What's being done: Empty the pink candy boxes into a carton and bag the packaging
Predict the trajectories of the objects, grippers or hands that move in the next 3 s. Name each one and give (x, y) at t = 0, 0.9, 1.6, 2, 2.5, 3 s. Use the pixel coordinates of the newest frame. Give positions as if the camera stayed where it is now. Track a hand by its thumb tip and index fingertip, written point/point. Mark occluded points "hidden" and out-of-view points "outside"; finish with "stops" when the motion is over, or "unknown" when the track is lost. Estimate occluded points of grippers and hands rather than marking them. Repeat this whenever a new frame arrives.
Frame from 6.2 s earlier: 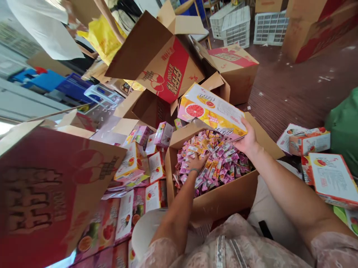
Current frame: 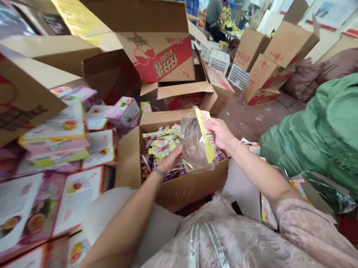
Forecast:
clear candy box with lime-green and pink panel: (198, 140) (272, 156) (241, 132) (232, 121) (246, 120) (246, 120)
left hand: (183, 144)/(186, 139) (107, 137)/(106, 136) (108, 136)/(113, 139) (116, 132)/(119, 136) (108, 165)/(105, 165) unknown

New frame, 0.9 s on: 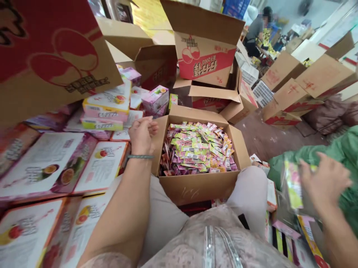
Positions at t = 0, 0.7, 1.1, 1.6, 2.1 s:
clear candy box with lime-green and pink panel: (296, 185) (262, 149) (256, 136) (262, 138) (262, 138)
left hand: (152, 120)/(151, 119) (154, 120)/(154, 123) (160, 118)/(159, 121) (147, 145)/(143, 144) unknown
right hand: (300, 159)/(310, 149) (176, 142)/(175, 129) (175, 146)/(179, 133) (188, 172)/(188, 162) (194, 174)/(194, 163)

